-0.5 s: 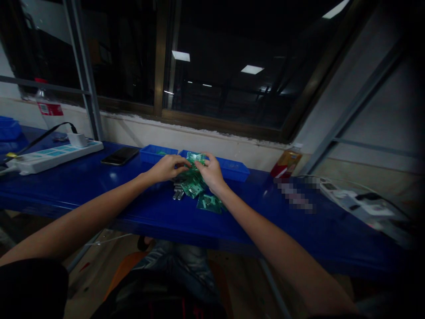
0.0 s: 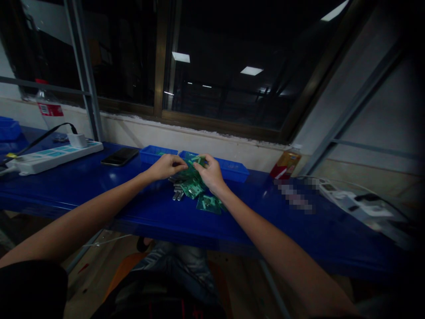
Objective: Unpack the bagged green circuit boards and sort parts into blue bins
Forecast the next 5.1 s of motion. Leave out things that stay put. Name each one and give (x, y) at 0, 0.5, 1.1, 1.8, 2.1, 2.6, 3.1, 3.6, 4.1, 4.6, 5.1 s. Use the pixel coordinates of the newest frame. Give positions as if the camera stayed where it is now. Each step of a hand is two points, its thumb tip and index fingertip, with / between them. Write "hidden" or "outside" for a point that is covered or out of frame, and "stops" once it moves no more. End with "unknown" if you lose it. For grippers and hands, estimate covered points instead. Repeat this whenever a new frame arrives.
green plastic parts bag: (193, 161) (188, 164) (191, 160) (193, 163) (186, 163) (166, 139) (161, 154) hidden hidden hidden hidden
clear bag with metal part: hidden hidden hidden hidden hidden hidden (174, 175) (175, 161) (189, 166) stops
left hand: (187, 167)/(187, 170) (183, 153)/(188, 164) (191, 165)/(191, 167) (191, 167)/(194, 161) (182, 151)/(183, 165) (161, 135)/(158, 135) (176, 168)/(172, 169) (176, 159)/(175, 159) (188, 164)/(187, 164) (192, 166)/(191, 165) (190, 161)/(189, 163)
right hand: (194, 163)/(195, 160) (196, 168)/(189, 166) (194, 160)/(190, 165) (196, 156)/(191, 163) (193, 165)/(185, 161) (196, 166)/(195, 155) (191, 173)/(191, 170) (191, 174)/(191, 170) (194, 167)/(193, 169) (196, 167)/(192, 169) (193, 164)/(192, 167)

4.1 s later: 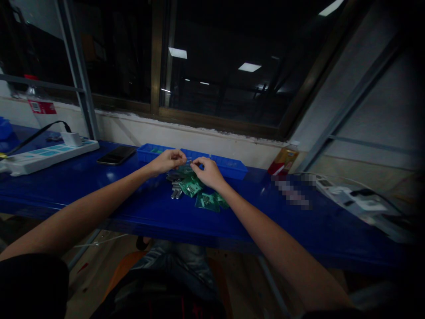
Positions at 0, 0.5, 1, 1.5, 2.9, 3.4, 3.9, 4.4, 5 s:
clear bag with metal part: (187, 164) (190, 165) (189, 162) (189, 159) (233, 149) (233, 159) (232, 164) stops
green plastic parts bag: hidden hidden hidden hidden (178, 170) (180, 163) (191, 156) (192, 161) (191, 162)
left hand: (186, 162)/(185, 161) (190, 163)/(190, 163) (188, 159)/(187, 161) (187, 152)/(186, 164) (175, 169)/(177, 169) (173, 157)/(174, 158) (184, 150)/(183, 151) (188, 157)/(187, 150) (189, 162)/(186, 162)
right hand: (192, 165)/(191, 167) (194, 165)/(190, 167) (191, 162)/(191, 165) (197, 160)/(194, 160) (236, 151)/(235, 151) (236, 153)/(235, 153) (198, 155)/(196, 161) (194, 159)/(199, 159) (193, 163)/(193, 165)

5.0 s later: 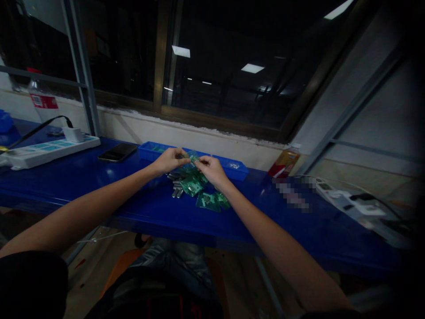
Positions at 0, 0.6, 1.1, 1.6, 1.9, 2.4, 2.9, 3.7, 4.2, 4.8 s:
green plastic parts bag: (193, 161) (192, 161) (193, 159) (189, 153) (191, 156) (190, 163) (190, 156) (197, 155) (191, 156) (190, 159)
left hand: (191, 161)/(188, 161) (190, 160)/(187, 160) (190, 156)/(188, 154) (192, 156)/(190, 158) (191, 156)/(192, 160) (190, 160)/(190, 160) (183, 150)/(184, 155) (187, 161)/(193, 161) (186, 152)/(187, 152) (190, 150)/(190, 164)
right hand: (194, 162)/(194, 164) (196, 166)/(193, 164) (197, 162)/(198, 162) (195, 161)/(198, 153) (194, 160)/(197, 164) (195, 165)/(194, 166) (198, 160)/(196, 159) (197, 155)/(192, 156) (198, 162)/(191, 153) (198, 160)/(191, 157)

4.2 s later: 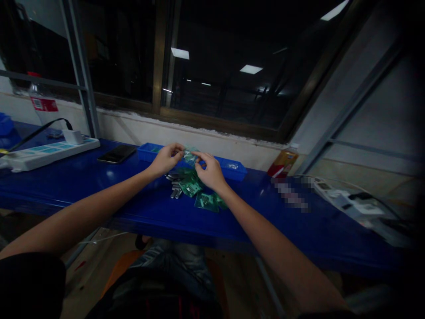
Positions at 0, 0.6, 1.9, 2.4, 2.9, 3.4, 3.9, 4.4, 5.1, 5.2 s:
green plastic parts bag: (190, 157) (188, 160) (160, 130) (160, 149) (160, 152) (159, 154) (166, 154) (161, 154) (155, 154) (155, 154)
left hand: (185, 153)/(186, 152) (189, 151)/(189, 164) (157, 130)/(154, 127) (159, 148)/(160, 146) (168, 154)/(167, 155) (155, 151)/(157, 148) (162, 152)/(166, 151) (167, 152)/(163, 154) (167, 167)/(173, 169) (162, 173)/(169, 173)
right hand: (196, 163)/(190, 154) (197, 161)/(190, 158) (206, 161)/(200, 157) (203, 166)/(198, 156) (193, 170)/(198, 168) (198, 173)/(198, 171) (197, 174)/(197, 170) (197, 174)/(197, 171) (193, 169)/(194, 160) (188, 170)/(188, 158)

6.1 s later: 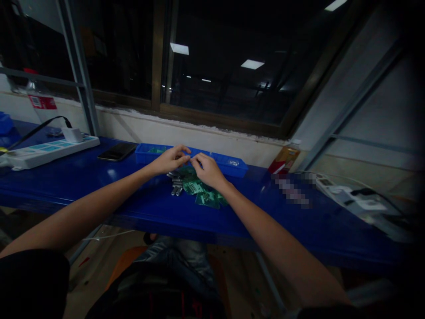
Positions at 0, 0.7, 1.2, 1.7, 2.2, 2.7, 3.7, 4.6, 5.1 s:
small metal part: (191, 158) (192, 157) (195, 156) (204, 156) hidden hidden hidden hidden hidden
small metal part: hidden hidden hidden (173, 173) (171, 157) (173, 152) (176, 152) stops
left hand: (189, 158)/(191, 155) (191, 158)/(191, 155) (180, 161)/(180, 162) (170, 177)/(173, 172) (170, 157)/(171, 159) (172, 153)/(173, 154) (175, 153)/(175, 152) (179, 155)/(180, 155) (179, 154)/(180, 154)
right hand: (191, 160)/(192, 166) (193, 158)/(192, 160) (198, 157)/(198, 158) (206, 155)/(206, 155) (202, 163)/(204, 158) (207, 163)/(206, 162) (209, 164)/(207, 162) (205, 165)/(206, 163) (203, 165)/(205, 160)

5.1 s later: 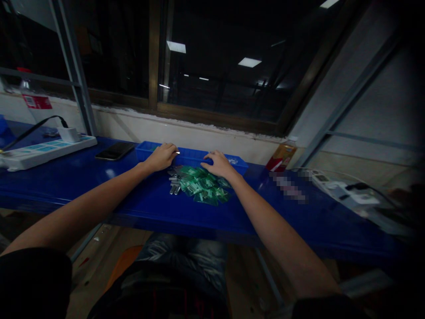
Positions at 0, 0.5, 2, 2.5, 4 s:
small metal part: (177, 152) (188, 160) (190, 161) (190, 159) hidden
left hand: (177, 153)/(178, 153) (188, 162)/(188, 159) (187, 164)/(189, 161) (187, 158)/(187, 160) (169, 172)/(173, 164)
right hand: (202, 163)/(204, 159) (191, 165)/(190, 163) (196, 163)/(192, 162) (190, 163)/(189, 163) (205, 153)/(205, 157)

